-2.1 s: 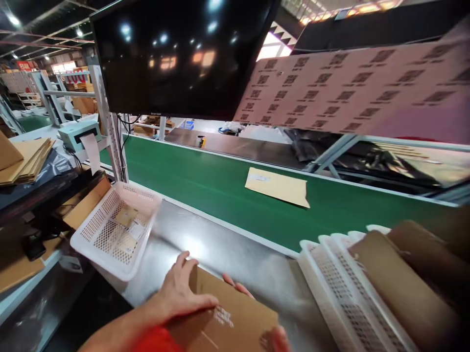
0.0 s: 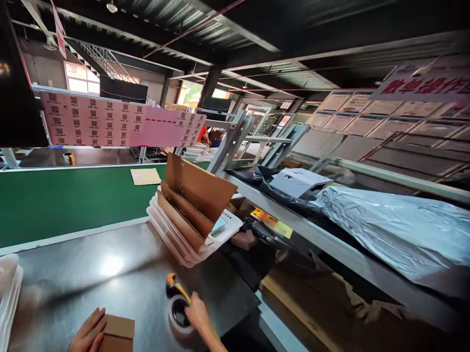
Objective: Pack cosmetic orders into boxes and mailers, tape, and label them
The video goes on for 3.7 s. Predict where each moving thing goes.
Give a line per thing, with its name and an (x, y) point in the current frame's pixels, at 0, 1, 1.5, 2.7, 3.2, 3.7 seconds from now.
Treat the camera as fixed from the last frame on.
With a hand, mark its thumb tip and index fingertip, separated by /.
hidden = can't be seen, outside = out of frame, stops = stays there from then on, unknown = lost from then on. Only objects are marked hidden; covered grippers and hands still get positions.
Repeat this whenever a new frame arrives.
small brown cardboard box: hidden outside outside hidden (101, 341) (115, 347)
yellow tape dispenser: (180, 308) (106, 338) (107, 347) (100, 332) (125, 336) outside
right hand: (189, 311)/(183, 301) (136, 344)/(115, 321) outside/(115, 330) (105, 347)/(101, 319) outside/(125, 328) outside

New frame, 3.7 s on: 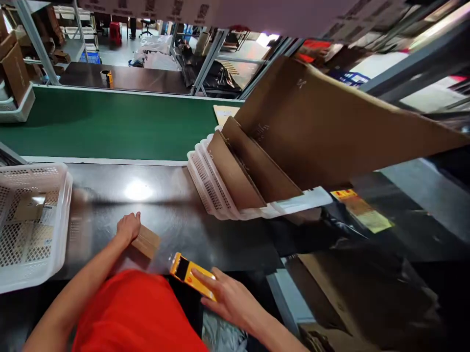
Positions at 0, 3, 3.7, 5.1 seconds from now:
small brown cardboard box: (143, 245) (134, 238) (135, 227) (127, 237)
yellow tape dispenser: (192, 276) (202, 230) (202, 230) (142, 237)
left hand: (139, 212)/(135, 221) (121, 226)/(123, 222) (141, 231)/(143, 223) (112, 226)/(118, 223)
right hand: (202, 295)/(189, 267) (135, 238)/(128, 229) (141, 236)/(138, 233) (156, 244)/(140, 228)

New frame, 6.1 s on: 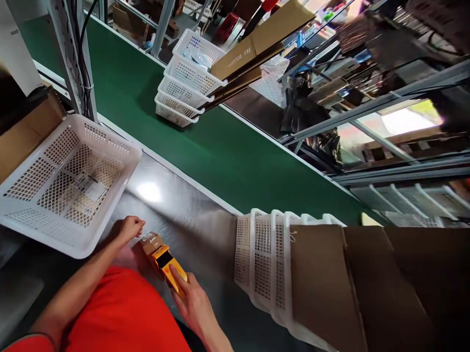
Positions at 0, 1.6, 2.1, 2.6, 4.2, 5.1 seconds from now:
small brown cardboard box: (149, 249) hidden (162, 246) (174, 296) (178, 269) (178, 269)
yellow tape dispenser: (170, 271) (184, 300) (184, 304) (231, 319) stops
white shipping label: (90, 187) (90, 187) (90, 187) (90, 187) hidden (174, 310)
right hand: (177, 289)/(171, 265) (185, 321)/(181, 295) (179, 305)/(175, 285) unknown

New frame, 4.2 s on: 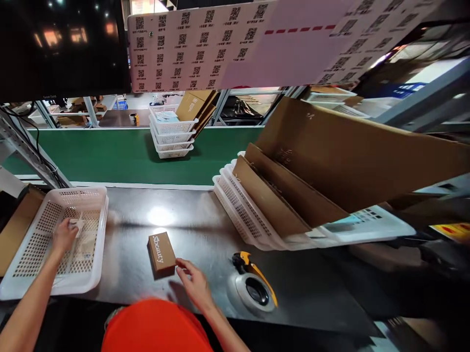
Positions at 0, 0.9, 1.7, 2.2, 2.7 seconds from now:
white shipping label: hidden (169, 282) (165, 288) (164, 293) (174, 276)
right hand: (177, 266)/(173, 259) (166, 260)/(163, 255) (168, 272)/(160, 269) (169, 277)/(167, 281) (186, 262)/(185, 259)

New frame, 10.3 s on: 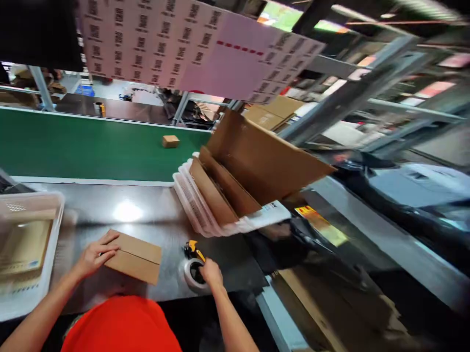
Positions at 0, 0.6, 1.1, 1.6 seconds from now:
yellow tape dispenser: (195, 267) (132, 262) (133, 263) (142, 262)
large brown cardboard box: (134, 258) (130, 261) (122, 265) (121, 264)
left hand: (112, 252)/(120, 248) (115, 255)/(120, 252) (120, 245)/(126, 253) (91, 232)/(90, 240)
right hand: (202, 265)/(200, 261) (159, 269)/(145, 258) (159, 270)/(136, 255) (160, 274)/(144, 259)

